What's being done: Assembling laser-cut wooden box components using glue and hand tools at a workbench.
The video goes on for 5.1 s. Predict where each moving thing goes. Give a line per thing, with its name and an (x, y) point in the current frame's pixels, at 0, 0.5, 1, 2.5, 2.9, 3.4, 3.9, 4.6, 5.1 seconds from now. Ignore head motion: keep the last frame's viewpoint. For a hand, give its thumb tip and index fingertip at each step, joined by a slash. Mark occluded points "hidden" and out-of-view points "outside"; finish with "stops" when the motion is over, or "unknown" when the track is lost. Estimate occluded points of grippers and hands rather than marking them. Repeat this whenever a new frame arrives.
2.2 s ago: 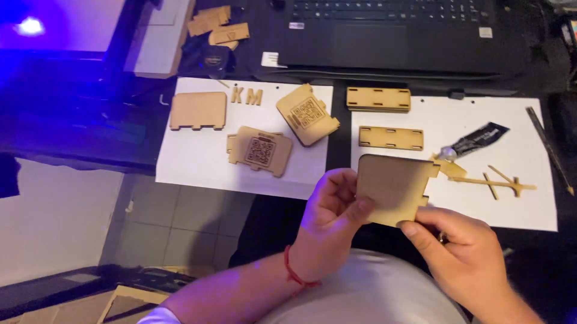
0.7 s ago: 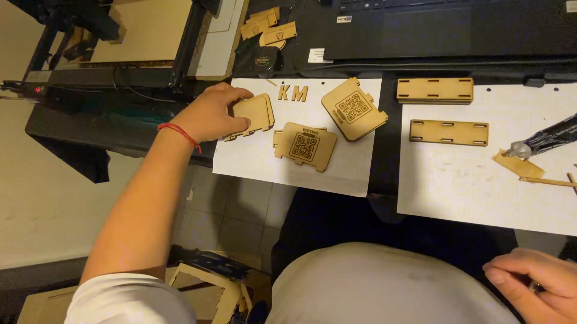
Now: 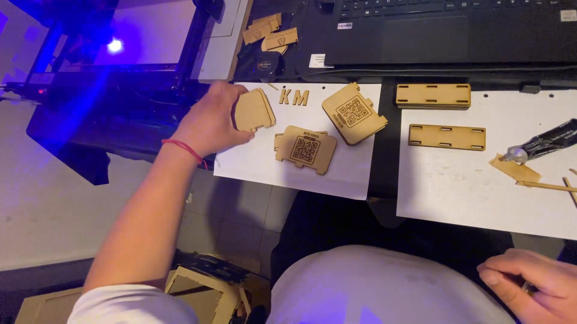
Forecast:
plain tabbed wooden panel: (251, 111) (257, 120) (261, 119) (266, 103) (259, 109) (262, 106) (259, 106) (268, 101) (255, 104)
left hand: (249, 138)/(245, 99) (249, 134)/(251, 106) (271, 117)/(256, 107) (282, 105)/(258, 78) (247, 132)/(259, 88) (254, 129)/(267, 90) (247, 126)/(263, 87) (280, 117)/(270, 87) (290, 166)/(308, 127)
right hand: (481, 274)/(480, 271) (476, 268)/(474, 268) (486, 273)/(486, 274) (499, 273)/(497, 274) (490, 268)/(487, 269) (496, 275)/(491, 275) stops

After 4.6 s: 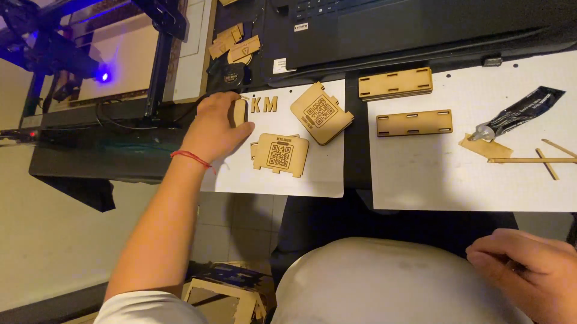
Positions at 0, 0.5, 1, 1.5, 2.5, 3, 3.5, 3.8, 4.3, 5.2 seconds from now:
plain tabbed wooden panel: (237, 112) (222, 117) stops
wooden QR code panel: (280, 155) (282, 155) (267, 138) (250, 146) (280, 122) (296, 118) (314, 109) (316, 110) (322, 113) (327, 114)
left hand: (251, 126)/(239, 97) (266, 173)/(277, 132) (256, 163)/(260, 121) (237, 161)/(268, 119) (275, 147)/(272, 122) (283, 137)/(279, 126) (304, 126)/(295, 112) (302, 129)/(299, 115) (313, 127)/(292, 100) (336, 144)/(330, 83)
right hand: (475, 255)/(472, 255) (475, 258)/(471, 257) (479, 262)/(475, 258) (477, 259)/(475, 258) (479, 265)/(477, 264) (481, 267)/(477, 267) (490, 272)/(484, 270) (488, 269)/(481, 267) (488, 264)/(481, 267) (492, 271)/(485, 271)

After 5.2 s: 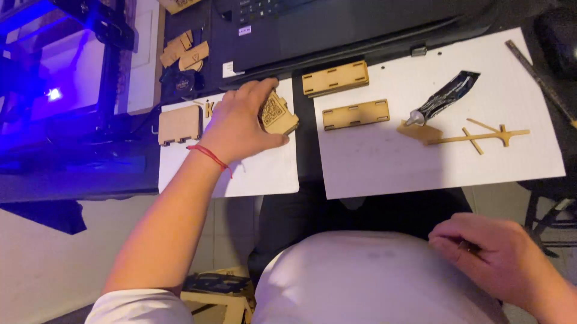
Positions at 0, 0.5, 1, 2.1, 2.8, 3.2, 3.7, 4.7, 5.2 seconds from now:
wooden QR code panel: (274, 111) (273, 107) (268, 117) (272, 99) (268, 93) (268, 86) (254, 103) stops
stack of QR code panels: hidden hidden (262, 113) (271, 97) hidden hidden hidden hidden hidden
slotted wooden strip: (244, 148) (244, 148) (244, 148) (244, 148) (244, 148) (244, 148) (244, 148) (329, 129) (353, 125)
yellow utility knife: hidden hidden hidden hidden (468, 258) (459, 256) (455, 247) outside (499, 119)
left hand: (286, 139)/(274, 81) (287, 136)/(271, 74) (264, 126)/(259, 82) (250, 106)/(267, 83) (272, 94)/(263, 95) (274, 91)/(264, 85) (229, 112)/(226, 109) (306, 126)/(330, 148) (332, 140)/(354, 129)
right hand: (436, 242)/(432, 243) (436, 242)/(431, 244) (431, 245)/(429, 245) (428, 248)/(426, 247) (435, 248)/(432, 249) (429, 247)/(429, 248) (433, 245)/(431, 242) (531, 121)/(514, 108) (534, 109)/(518, 94)

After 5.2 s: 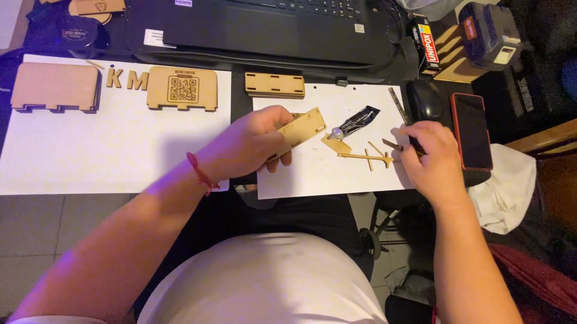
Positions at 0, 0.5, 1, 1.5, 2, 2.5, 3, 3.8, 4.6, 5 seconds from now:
slotted wooden strip: (296, 133) (291, 132) (273, 143) (270, 147) (270, 147) (266, 147) (262, 148) (261, 147) (269, 148) (269, 147)
dark pencil: (400, 110) (402, 115) (379, 133) (336, 136) (334, 136) (313, 131) (309, 132) (310, 150) (316, 149) (316, 149)
yellow utility knife: (397, 147) (413, 155) stops
left hand: (282, 143)/(299, 137) (274, 132)/(284, 118) (262, 153)/(272, 134) (261, 158)/(271, 139) (264, 158)/(271, 139) (260, 157)/(272, 139) (258, 158)/(271, 140) (253, 159)/(271, 141) (264, 161)/(274, 147) (266, 162)/(276, 143)
right hand: (407, 144)/(400, 133) (412, 131)/(413, 123) (353, 149)/(362, 138) (318, 144)/(325, 138) (316, 146)/(322, 141) (298, 140)/(304, 134) (296, 141)/(302, 136) (294, 158)/(301, 154) (299, 155)/(305, 150) (299, 156)/(306, 150)

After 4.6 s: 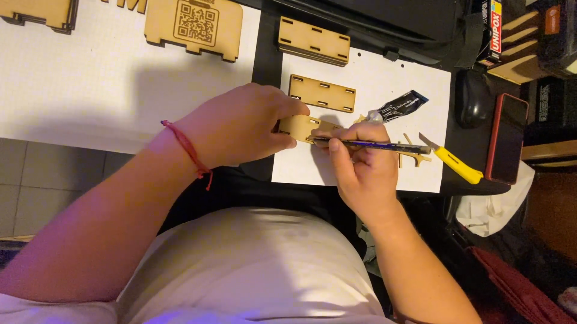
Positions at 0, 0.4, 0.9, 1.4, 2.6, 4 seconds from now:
slotted wooden strip: (307, 130) (308, 129) (310, 130) (308, 132) (300, 128) (291, 131)
dark pencil: (371, 145) (373, 146) (367, 152) (473, 154) (443, 128) (417, 129)
left hand: (288, 139)/(301, 122) (290, 139)/(304, 117) (288, 142)/(303, 117) (289, 141)/(302, 112) (279, 144)/(298, 116) (279, 141)/(288, 128)
right hand: (335, 141)/(343, 136) (336, 142)/(345, 136) (331, 147)/(337, 138) (422, 139)/(436, 138) (464, 153)/(457, 136) (317, 152)/(315, 138)

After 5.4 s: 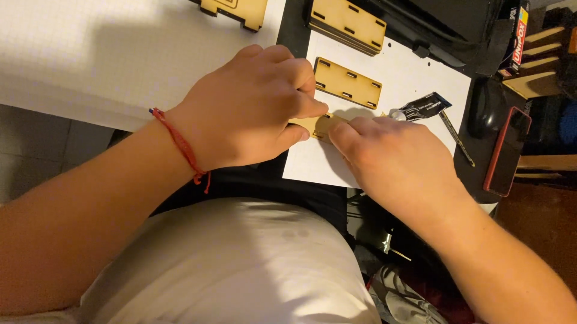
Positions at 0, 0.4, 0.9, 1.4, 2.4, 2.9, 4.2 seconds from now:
slotted wooden strip: (318, 126) (315, 126) (317, 127) (319, 127) (319, 126) (320, 126) (333, 124)
left hand: (302, 135)/(322, 115) (301, 134)/(322, 114) (301, 133)/(318, 118) (301, 133)/(320, 116) (301, 133)/(318, 114) (301, 133)/(320, 112) (296, 130)/(329, 95)
right hand: (353, 151)/(334, 122) (358, 153)/(332, 124) (351, 154)/(333, 128) (351, 154)/(337, 133) (349, 155)/(337, 133) (359, 157)/(340, 131) (378, 150)/(371, 137)

